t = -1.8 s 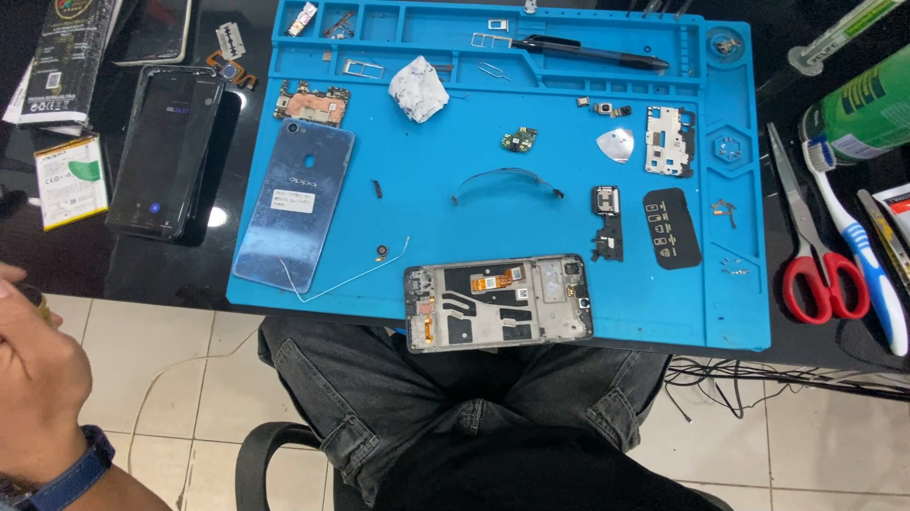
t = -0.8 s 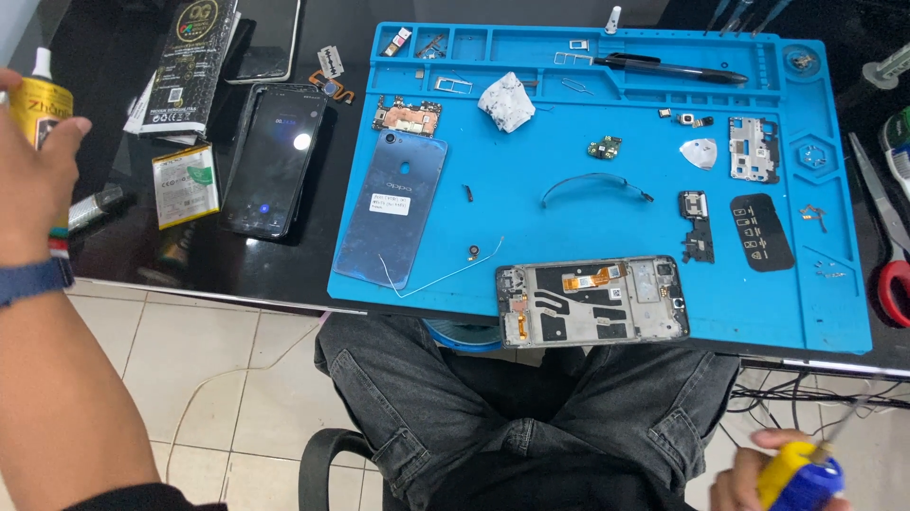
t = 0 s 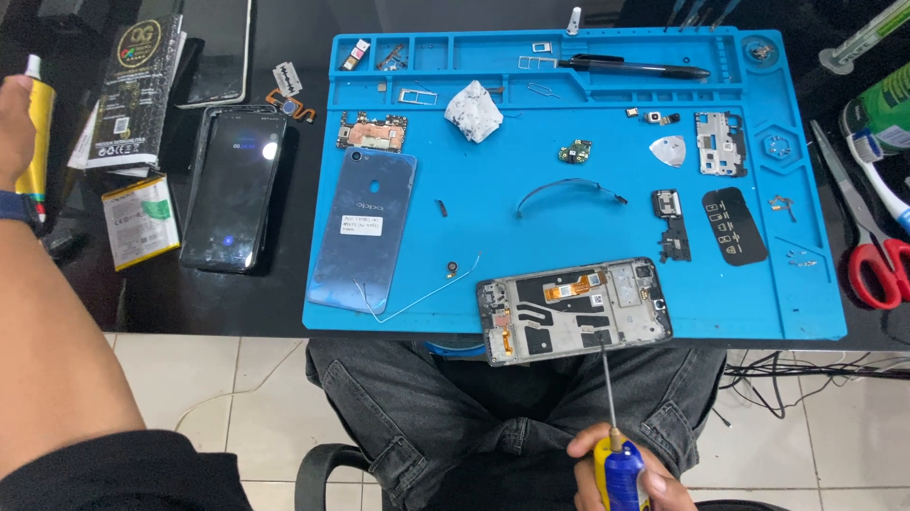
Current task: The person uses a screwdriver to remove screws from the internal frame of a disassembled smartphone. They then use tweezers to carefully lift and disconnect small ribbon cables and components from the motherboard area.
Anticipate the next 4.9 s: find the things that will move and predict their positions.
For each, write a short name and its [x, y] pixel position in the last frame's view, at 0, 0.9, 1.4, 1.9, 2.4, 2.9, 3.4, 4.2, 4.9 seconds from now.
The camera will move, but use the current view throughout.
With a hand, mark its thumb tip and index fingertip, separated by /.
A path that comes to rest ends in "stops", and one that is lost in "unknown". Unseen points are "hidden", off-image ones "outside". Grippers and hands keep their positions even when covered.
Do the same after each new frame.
yellow glue tube: [34, 142] [65, 159] hidden hidden hidden hidden hidden hidden hidden
blue and yellow electric screwdriver: [621, 478] [600, 492] [597, 481] [596, 478] [598, 477] [598, 477] [826, 416] outside outside
red-handled scissors: [864, 234] [864, 234] [864, 234] [864, 234] [864, 234] [864, 234] [864, 234] [907, 336] outside
smartphone internal frame: [574, 311] [588, 320] [591, 319] [590, 319] [591, 320] [593, 319] [585, 310] stops
left hand: [26, 65]/[30, 100] [537, 373]/[513, 288] [536, 366]/[510, 329] [533, 363]/[511, 329] [531, 361]/[514, 327] [532, 361]/[513, 329] [543, 357]/[514, 317] [554, 382]/[520, 313] [715, 355]/[716, 335]
right hand: [645, 469]/[578, 458] [608, 457]/[557, 477] [601, 440]/[553, 462] [601, 439]/[552, 460] [603, 440]/[552, 460] [602, 441]/[549, 460] [743, 396]/[810, 387] [899, 400]/outside outside

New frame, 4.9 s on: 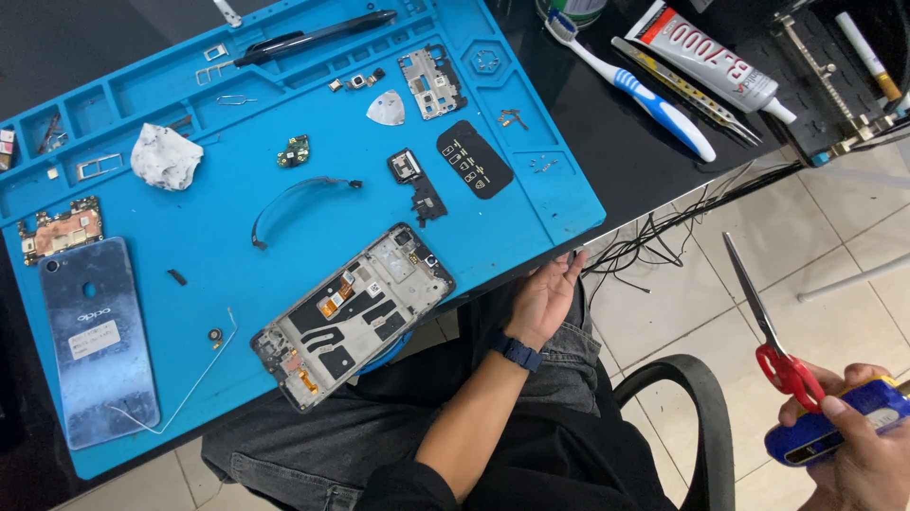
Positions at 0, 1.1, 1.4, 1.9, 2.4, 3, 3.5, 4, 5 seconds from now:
blue and yellow electric screwdriver: [836, 424] [783, 258] [851, 318] [738, 340] [538, 428] [486, 472] outside [510, 379] [507, 433]
red-handled scissors: [778, 355] [714, 222] [690, 203] [690, 203] hidden hidden hidden hidden hidden
desk drawer with silver edge: [697, 199] [732, 277] [749, 257] [708, 220] hidden hidden hidden hidden hidden
smartphone internal frame: [353, 317] [353, 317] [353, 317] [353, 317] [353, 317] [351, 315] [333, 386] [391, 400] [353, 306]
left hand: [565, 262]/[558, 245] [603, 338]/[599, 310] [596, 331]/[589, 305] [571, 285]/[546, 306] [479, 427]/[445, 433] [389, 353]/[283, 273] [314, 482]/[253, 373] [412, 474]/[289, 402] [366, 357]/[340, 348]
right hand: [824, 395]/[851, 376] [718, 246]/[790, 223] [811, 273]/[827, 266] [726, 304]/[739, 301] [541, 428]/[515, 397] [489, 475]/[450, 432] outside/[391, 461] [496, 416]/[471, 379] [489, 398]/[442, 412]

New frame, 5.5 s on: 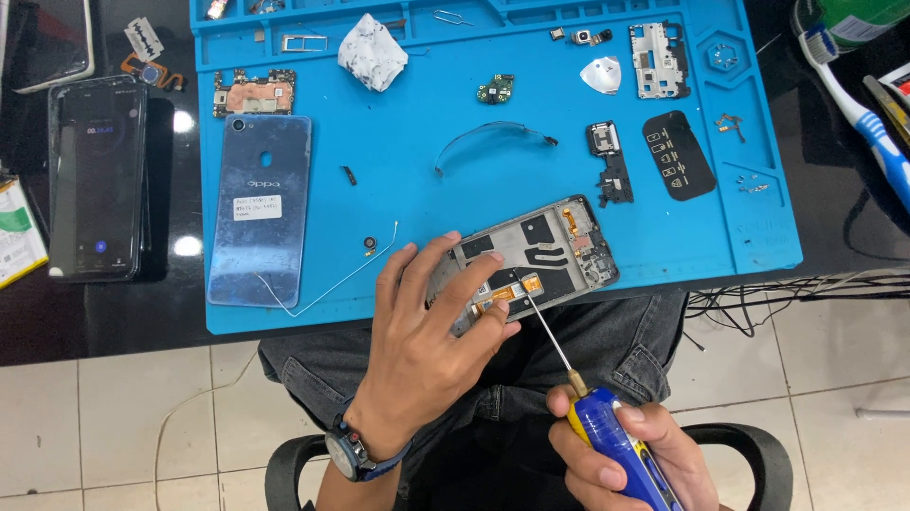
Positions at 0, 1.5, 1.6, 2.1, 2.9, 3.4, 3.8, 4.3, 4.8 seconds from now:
blue and yellow electric screwdriver: [623, 450] [645, 456] [660, 457] [662, 466] [643, 464] [668, 459] stops
left hand: [521, 312]/[491, 320] [515, 318]/[531, 292] [528, 329]/[536, 290] [539, 295]/[577, 279] [518, 287]/[598, 286] [547, 295]/[595, 291] [552, 295]/[596, 291] [546, 293]/[597, 293] [557, 298]/[596, 292]
right hand: [618, 412]/[563, 408] [657, 424]/[599, 409] [674, 429]/[615, 412] [664, 438]/[615, 425] [640, 434]/[589, 417] [657, 429]/[608, 416] [655, 429]/[604, 416] [655, 435]/[600, 417] [658, 432]/[609, 420]

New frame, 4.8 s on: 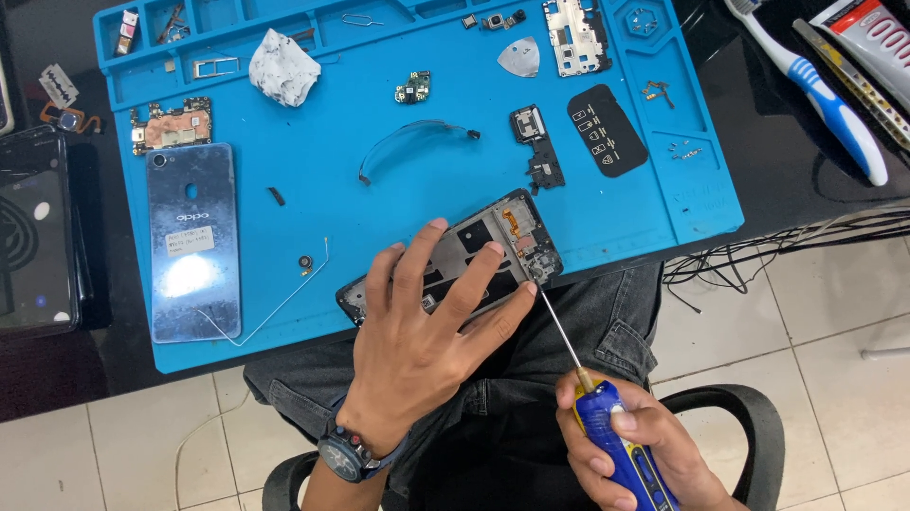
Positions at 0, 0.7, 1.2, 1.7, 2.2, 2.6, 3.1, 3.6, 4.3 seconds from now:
blue and yellow electric screwdriver: [623, 446] [617, 448] [618, 450] [613, 450] [606, 454] stops
left hand: [497, 293]/[530, 283] [514, 295]/[531, 282] [520, 302]/[534, 283] [519, 299]/[535, 284] [492, 294]/[534, 283] stops
right hand: [610, 415]/[565, 407] [596, 416]/[561, 410] [598, 417]/[564, 414] [593, 416]/[560, 410] [588, 418]/[555, 411] stops

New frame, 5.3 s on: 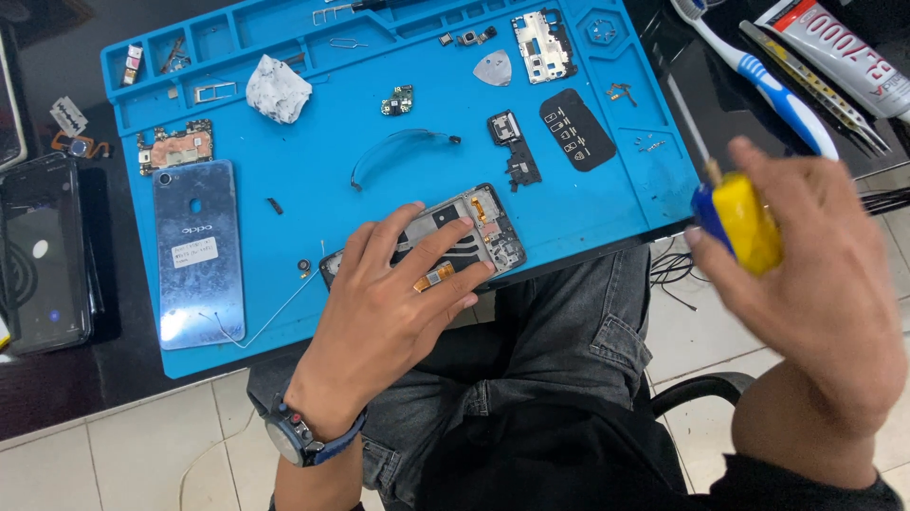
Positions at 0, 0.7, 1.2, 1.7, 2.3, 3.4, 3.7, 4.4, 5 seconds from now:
blue and yellow electric screwdriver: [739, 221] [761, 120] stops
slim metal pry tool with yellow grip: [808, 82] [808, 82] [816, 86] [751, 151] [596, 305] [594, 302] [596, 294] [599, 290] [604, 281]
left hand: [467, 294]/[484, 267] [479, 297]/[475, 266] [479, 301]/[480, 248] stops
right hand: [694, 241]/[743, 142] [817, 84]/[837, 63] [861, 132]/[873, 99] [880, 321]/[811, 292] [525, 278]/[542, 280] [525, 275]/[543, 279] [526, 272]/[544, 274] [529, 268]/[547, 270] [533, 266]/[549, 266]

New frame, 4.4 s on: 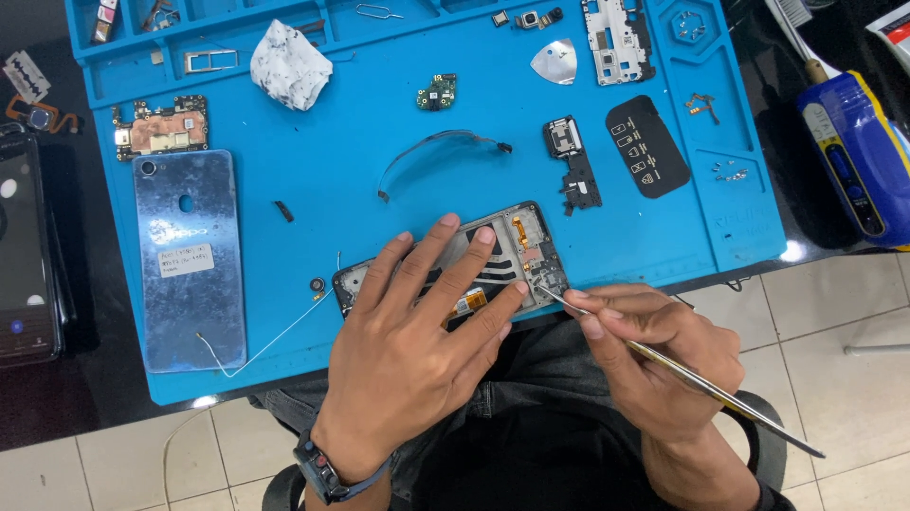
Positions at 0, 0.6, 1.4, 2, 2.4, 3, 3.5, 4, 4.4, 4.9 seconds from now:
slim metal pry tool with yellow grip: [680, 370] [685, 359] [681, 359] [678, 369] [670, 376] [668, 378] [670, 374] [668, 381] [671, 380] [652, 394]

